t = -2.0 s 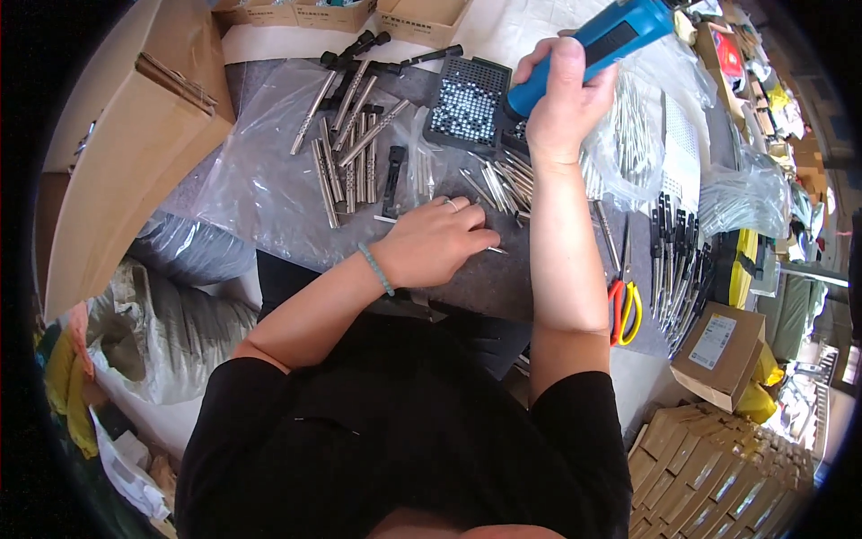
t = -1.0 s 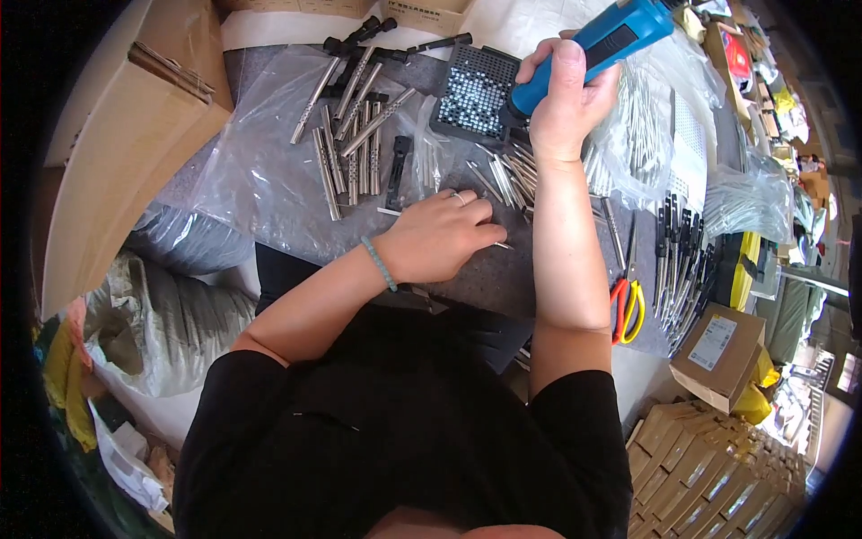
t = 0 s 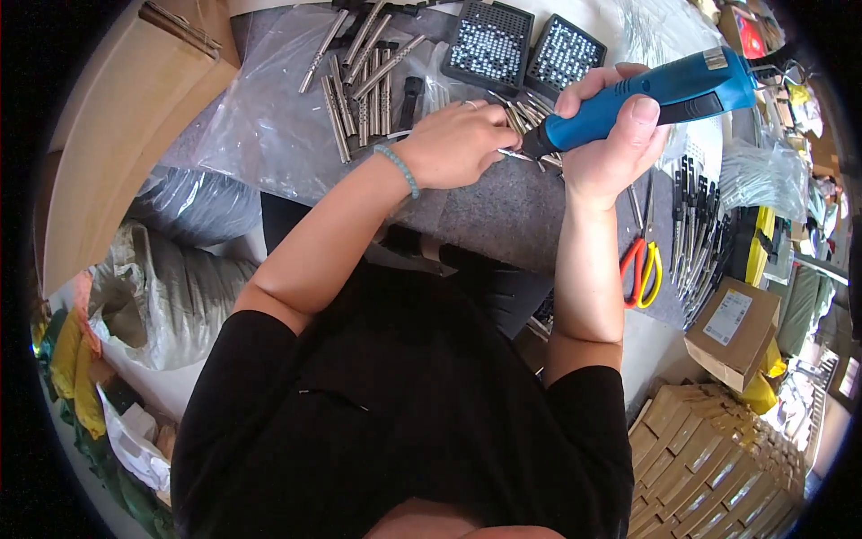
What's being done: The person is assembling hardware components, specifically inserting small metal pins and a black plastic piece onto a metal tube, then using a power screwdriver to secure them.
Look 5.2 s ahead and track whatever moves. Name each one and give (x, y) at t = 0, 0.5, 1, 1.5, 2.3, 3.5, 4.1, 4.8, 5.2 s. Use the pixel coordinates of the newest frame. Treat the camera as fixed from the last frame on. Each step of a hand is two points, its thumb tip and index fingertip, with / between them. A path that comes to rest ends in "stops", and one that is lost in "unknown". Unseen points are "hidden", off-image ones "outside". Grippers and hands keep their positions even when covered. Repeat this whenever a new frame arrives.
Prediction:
blue power screwdriver: (641, 102) (648, 92) (647, 88) (646, 83) (637, 79) (633, 96) (632, 95) (713, 71) (677, 43)
left hand: (493, 156)/(509, 148) (500, 162)/(507, 148) (513, 158)/(504, 148) (512, 157)/(504, 147) (513, 160)/(503, 147) (503, 163)/(501, 154) stops
right hand: (629, 95)/(626, 68) (659, 82)/(638, 66) unknown

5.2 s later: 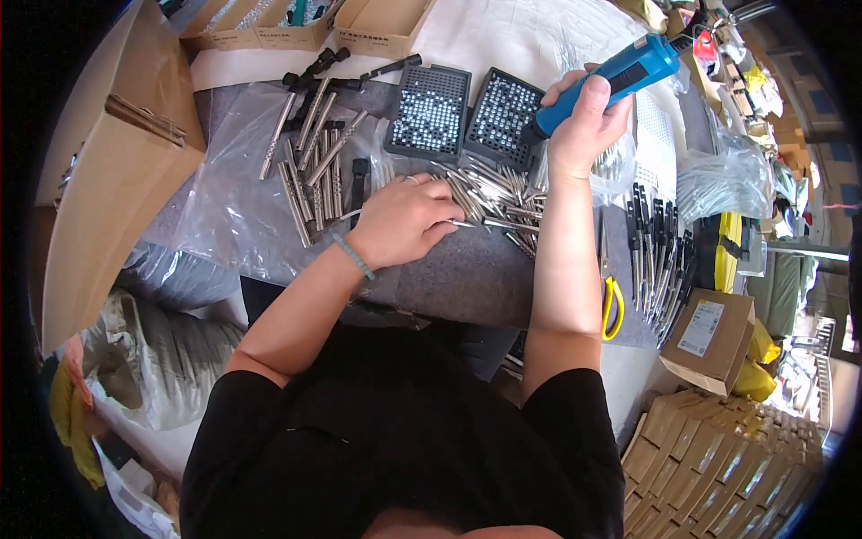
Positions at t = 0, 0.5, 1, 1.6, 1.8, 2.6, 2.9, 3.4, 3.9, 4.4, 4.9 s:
blue power screwdriver: (609, 82) (602, 88) (529, 139) (504, 164) (514, 164) (524, 182) (536, 194) (527, 193) (518, 193) stops
left hand: (449, 229)/(455, 219) (451, 229)/(457, 222) (463, 215)/(452, 190) (455, 202)/(449, 191) (455, 202)/(451, 190) (456, 215)/(447, 194) (447, 225)/(446, 209) stops
right hand: (596, 76)/(591, 70) (604, 79)/(597, 74) (601, 115)/(552, 78) (574, 133)/(536, 90) (579, 145)/(539, 96) (594, 153)/(550, 100) (592, 168)/(554, 114) (550, 169)/(548, 121) (545, 171)/(543, 123) (551, 187)/(517, 128) (538, 200)/(510, 130)

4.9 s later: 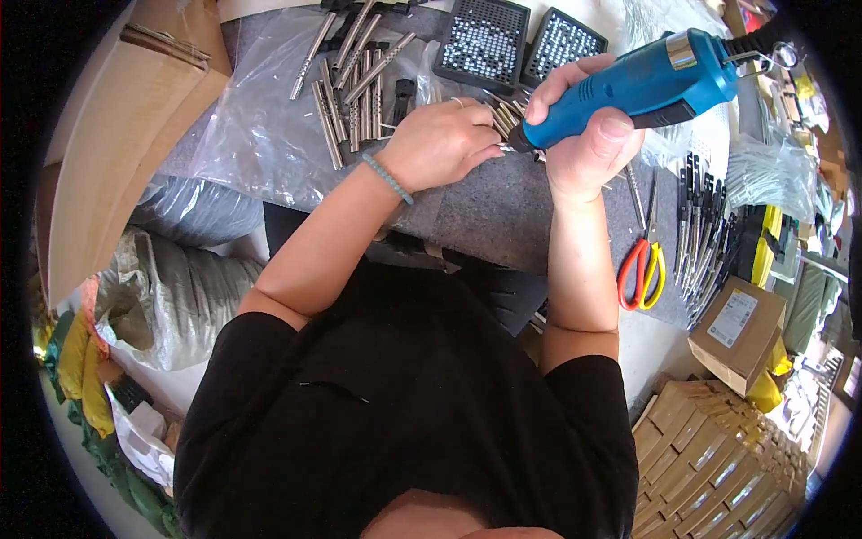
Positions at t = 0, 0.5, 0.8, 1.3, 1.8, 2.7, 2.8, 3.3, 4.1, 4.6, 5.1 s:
blue power screwdriver: (628, 90) (603, 76) (635, 54) hidden hidden hidden hidden hidden hidden hidden hidden
metal tube with inserted rods: (502, 147) (510, 147) (511, 148) (468, 131) (424, 119) (474, 143) (477, 143) (485, 139) (499, 157) (505, 174) (507, 179)
black plastic piece: (403, 101) (403, 101) (403, 101) (413, 80) (334, 43) (349, 98) (353, 93) (355, 47) (378, 97) (383, 107) (377, 103)
left hand: (495, 155)/(490, 143) (498, 156)/(498, 144) (497, 157)/(482, 150) (417, 87)/(397, 77) (358, 56)/(346, 40) (361, 101)/(361, 64) (375, 101)/(370, 60) (406, 91)/(312, 11) (408, 103)/(435, 72) (429, 130)/(453, 110) (443, 139)/(457, 132)
right hand: (619, 128)/(579, 60) (596, 110)/(571, 57) (639, 48)/(624, 20) unknown

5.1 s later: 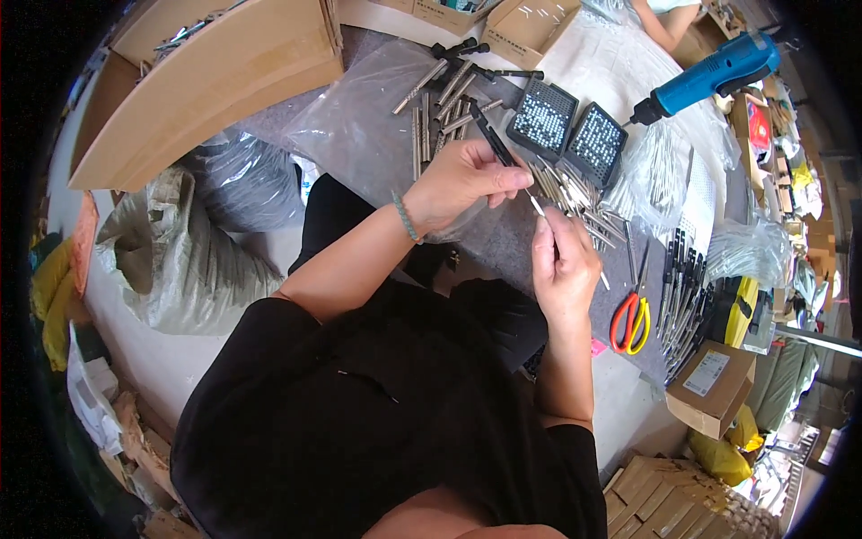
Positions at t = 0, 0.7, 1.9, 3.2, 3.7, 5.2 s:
metal tube with inserted rods: (545, 222) (549, 236) (523, 222) (510, 218) stops
black plastic piece: (493, 137) (505, 153) (504, 173) (490, 165) stops
left hand: (521, 177)/(528, 176) (531, 203)/(533, 191) (514, 194)/(528, 196) (493, 186)/(514, 189) (492, 182)/(513, 183) (494, 182)/(514, 181)
right hand: (538, 225)/(543, 213) (540, 237)/(543, 221) (522, 222)/(522, 212) (508, 210)/(514, 200) (503, 208)/(512, 201) (499, 215)/(513, 207)

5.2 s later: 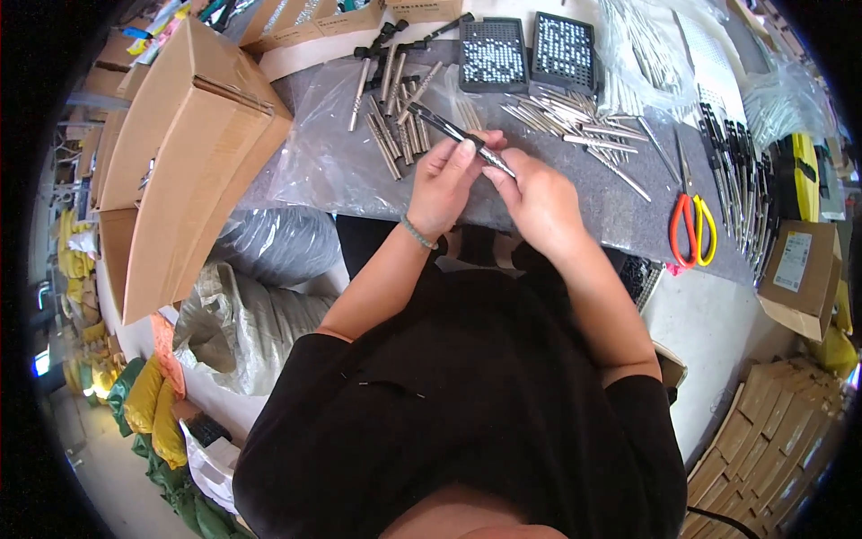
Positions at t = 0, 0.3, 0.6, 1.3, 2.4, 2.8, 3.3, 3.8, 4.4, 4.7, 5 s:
metal tube with inserted rods: (504, 167) (535, 181) (526, 200) (759, 189) hidden hidden hidden hidden hidden hidden hidden
black plastic piece: (447, 129) (475, 141) (442, 129) (760, 160) hidden hidden hidden hidden hidden hidden hidden
perforated metal tube: hidden hidden hidden (384, 135) (454, 178) (476, 164) (475, 156) (496, 127) (490, 127) (479, 113) (466, 118)
pair of thin metal rods: hidden hidden hidden hidden hidden hidden (564, 161) (534, 157) (531, 156) (531, 143) (521, 168)
left hand: (465, 146)/(487, 135) (464, 141)/(484, 129) (474, 158)/(487, 144) (394, 98)/(386, 94) (450, 152)/(462, 156) (480, 160)/(481, 148) (480, 156)/(488, 145) (510, 142)/(525, 135) (498, 137)/(518, 137) (479, 132)/(494, 118) (456, 127)/(465, 104)
right hand: (490, 175)/(504, 160) (545, 203)/(548, 194) (538, 228)/(546, 222) (756, 190)/(773, 193) (645, 59)/(647, 57) (709, 76)/(693, 77) (589, 185)/(587, 181) (548, 179)/(546, 172) (547, 176)/(547, 169) (552, 176)/(552, 170) (549, 197)/(553, 189)

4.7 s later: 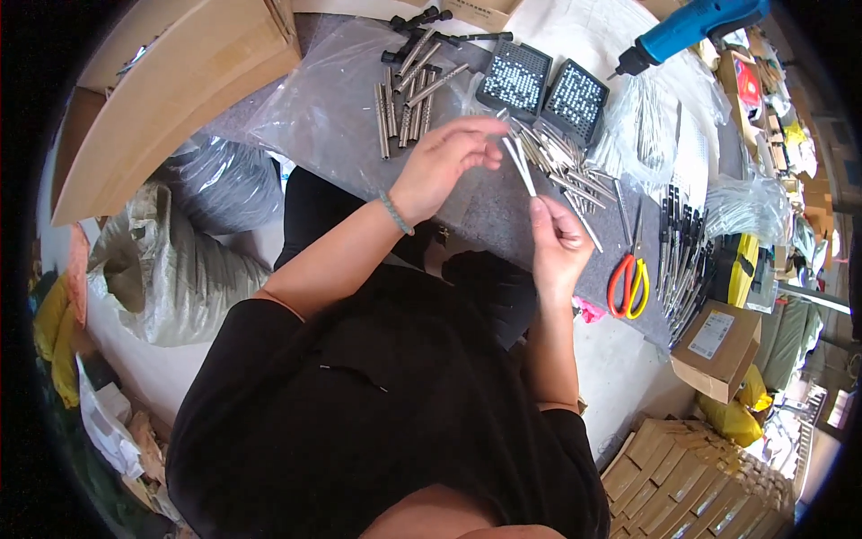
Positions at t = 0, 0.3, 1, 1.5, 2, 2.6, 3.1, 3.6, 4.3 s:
perforated metal tube: (493, 127) (475, 125) (451, 126) (473, 144) (485, 164) (487, 167) (486, 172) (498, 180) (479, 168)
pair of thin metal rods: (523, 170) (507, 189) (497, 192) (516, 196) (522, 214) (517, 196) stops
left hand: (487, 143)/(502, 136) (465, 129)/(478, 112) (453, 118)/(470, 118) (473, 142)/(487, 146) (489, 164)/(497, 160) (485, 163)/(493, 164) (490, 173)/(500, 170) (462, 129)/(487, 133) (471, 157)/(482, 153)
right hand: (531, 205)/(532, 200) (522, 222)/(528, 216) (514, 225)/(522, 219) (516, 204)/(523, 200) (522, 220)/(534, 201) (517, 215)/(528, 197) (507, 215)/(520, 203) (507, 208)/(517, 201) (517, 216)/(525, 204)

